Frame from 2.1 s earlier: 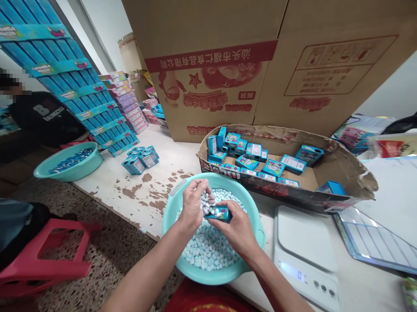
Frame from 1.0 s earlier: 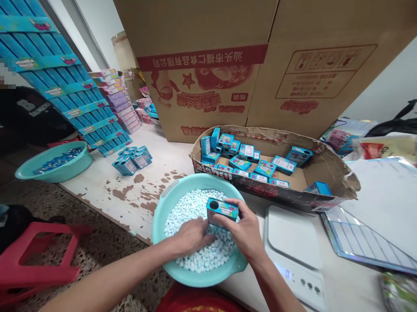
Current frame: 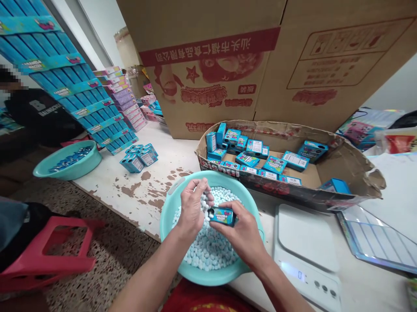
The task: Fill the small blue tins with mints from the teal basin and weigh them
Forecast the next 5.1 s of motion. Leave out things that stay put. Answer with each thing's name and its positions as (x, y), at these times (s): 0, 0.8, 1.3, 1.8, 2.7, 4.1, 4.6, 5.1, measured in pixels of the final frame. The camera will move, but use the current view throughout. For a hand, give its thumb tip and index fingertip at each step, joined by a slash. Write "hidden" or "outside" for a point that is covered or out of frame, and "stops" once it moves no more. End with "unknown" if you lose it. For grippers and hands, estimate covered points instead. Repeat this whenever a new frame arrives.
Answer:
small blue mint tin: (222, 217) (224, 214) (309, 221) stops
small blue mint tin: (335, 186) (335, 186) (335, 186) (302, 195) (242, 211) (225, 213) (238, 215) (227, 216)
handful of white mints: (207, 200) (199, 199) hidden hidden (199, 205) (212, 200) (205, 201) (198, 202)
left hand: (207, 178)/(205, 187) (208, 187)/(204, 193) (224, 244)/(220, 223) (218, 245)/(224, 231) (201, 186)/(202, 191) (218, 179)/(219, 187) (222, 216)/(219, 205) (210, 234)/(211, 226)
right hand: (213, 220)/(218, 208) (216, 224)/(224, 208) (305, 221)/(314, 216) (314, 171)/(326, 169) (234, 219)/(239, 207) (220, 218)/(222, 210) (231, 216)/(236, 206) unknown

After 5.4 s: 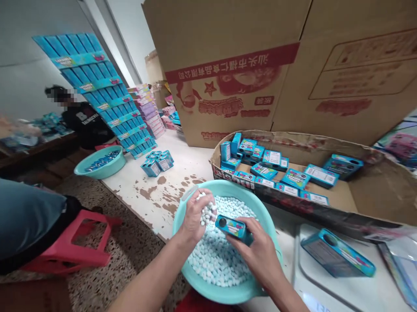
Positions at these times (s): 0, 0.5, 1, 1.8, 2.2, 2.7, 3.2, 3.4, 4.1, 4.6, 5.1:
small blue mint tin: (338, 255) (338, 255) (338, 255) (338, 255) (338, 255) (338, 255) (338, 255) (338, 255) (239, 228) (277, 247) (358, 263)
small blue mint tin: (233, 229) (224, 233) (234, 232) (238, 232) (236, 229) (402, 296) outside outside stops
handful of white mints: (208, 211) (211, 208) (219, 211) hidden hidden (211, 216) (215, 214) (212, 216) hidden hidden hidden
left hand: (213, 197)/(209, 197) (216, 193)/(213, 197) (222, 189)/(221, 200) (233, 191)/(226, 199) (231, 190)/(224, 198) (215, 201)/(216, 204) (219, 203)/(222, 208) (216, 202)/(218, 207) (227, 185)/(229, 203) (225, 190)/(224, 199) (234, 222)/(228, 225)
right hand: (229, 232)/(232, 222) (222, 238)/(226, 227) (231, 235)/(232, 225) (230, 235)/(234, 225) (231, 235)/(234, 223) (383, 298)/(410, 289) outside (395, 301)/outside (235, 232)/(242, 221) (280, 252)/(289, 238) (386, 279)/outside

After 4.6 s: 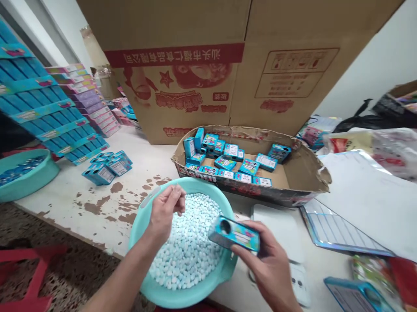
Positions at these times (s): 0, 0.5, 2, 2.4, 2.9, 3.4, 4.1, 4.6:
small blue mint tin: (235, 235) (291, 228) (291, 228) (291, 228) (245, 224) (215, 227) (284, 224) (287, 225)
small blue mint tin: (358, 296) (358, 296) outside (374, 308) (374, 308) (374, 308) (374, 308) (365, 301)
handful of white mints: hidden hidden hidden (190, 222) (200, 217) hidden hidden (175, 220)
left hand: (184, 190)/(185, 200) (198, 220)/(193, 224) (214, 240)/(207, 242) (195, 204)/(196, 215) (206, 189)/(205, 209) (212, 186)/(208, 204) (191, 236)/(186, 233) (179, 206)/(178, 207)
right hand: (236, 240)/(243, 225) (306, 236)/(324, 227) (375, 304)/outside (339, 277)/(393, 285) (242, 234)/(250, 221) (212, 237)/(216, 224) (279, 222)/(288, 218) (355, 291)/(389, 292)

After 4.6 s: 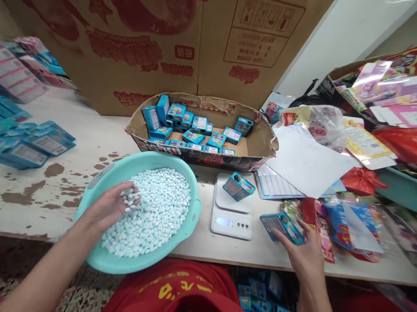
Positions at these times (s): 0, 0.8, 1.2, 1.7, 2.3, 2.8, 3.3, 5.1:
small blue mint tin: (238, 186) (238, 186) (238, 186) (238, 186) (240, 187) (217, 198) (203, 195) (84, 158)
small blue mint tin: (282, 228) (171, 206) (170, 202) (278, 233) (282, 231) (282, 231) (282, 231) (277, 213)
left hand: (134, 184)/(133, 186) (132, 158)/(136, 180) (134, 158)/(134, 175) (170, 187)/(170, 181) (236, 189)/(241, 179) (175, 171)/(197, 174) (170, 174)/(183, 175) (114, 145)/(124, 142)
right hand: (277, 224)/(296, 219) (165, 214)/(175, 198) (162, 212)/(170, 197) (274, 234)/(283, 224) (281, 226)/(309, 228) (213, 207)/(219, 194) (202, 201)/(205, 189) (276, 217)/(286, 211)

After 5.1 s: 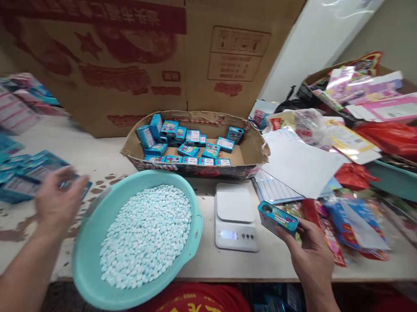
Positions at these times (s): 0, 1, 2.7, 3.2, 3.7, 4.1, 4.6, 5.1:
small blue mint tin: (78, 184) (65, 189) stops
small blue mint tin: (278, 220) (202, 217) (242, 198) stops
small blue mint tin: (145, 137) (145, 137) (149, 132) (169, 219) (165, 215) (167, 206) (153, 224) (159, 220)
handful of white mints: hidden hidden hidden hidden hidden hidden (122, 218) (133, 215)
left hand: (109, 170)/(119, 165) (162, 232)/(159, 241) (150, 137)/(148, 134) (155, 228)/(150, 217) (152, 232)/(145, 230) (154, 226)/(152, 225) (119, 192)/(118, 198) (132, 187)/(133, 193)
right hand: (277, 225)/(286, 217) (207, 221)/(208, 204) (244, 201)/(251, 196) (171, 242)/(188, 200) (156, 226)/(168, 210) (160, 214)/(167, 199) (141, 236)/(144, 221) (144, 229)/(150, 213)

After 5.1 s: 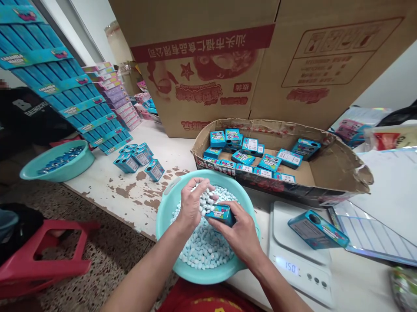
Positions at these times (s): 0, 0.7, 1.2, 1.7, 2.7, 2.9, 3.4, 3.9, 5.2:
small blue mint tin: (220, 214) (222, 215) (230, 217) (239, 208) (217, 214) (217, 216) (220, 214) (228, 217) (317, 227)
handful of white mints: (207, 202) (209, 206) hidden hidden (202, 200) (204, 203) (205, 199) (192, 193) (199, 205)
left hand: (210, 179)/(206, 184) (214, 180)/(213, 189) (203, 175)/(207, 180) (225, 233)/(222, 228) (202, 178)/(202, 190) (204, 179)/(203, 194) (209, 178)/(206, 192) (192, 171)/(196, 181) (202, 190)/(205, 195)
right hand: (212, 217)/(216, 206) (214, 220)/(217, 209) (224, 221)/(229, 208) (235, 207)/(242, 198) (210, 219)/(215, 207) (211, 221)/(215, 208) (214, 221)/(219, 210) (220, 221)/(227, 206) (316, 226)/(325, 224)

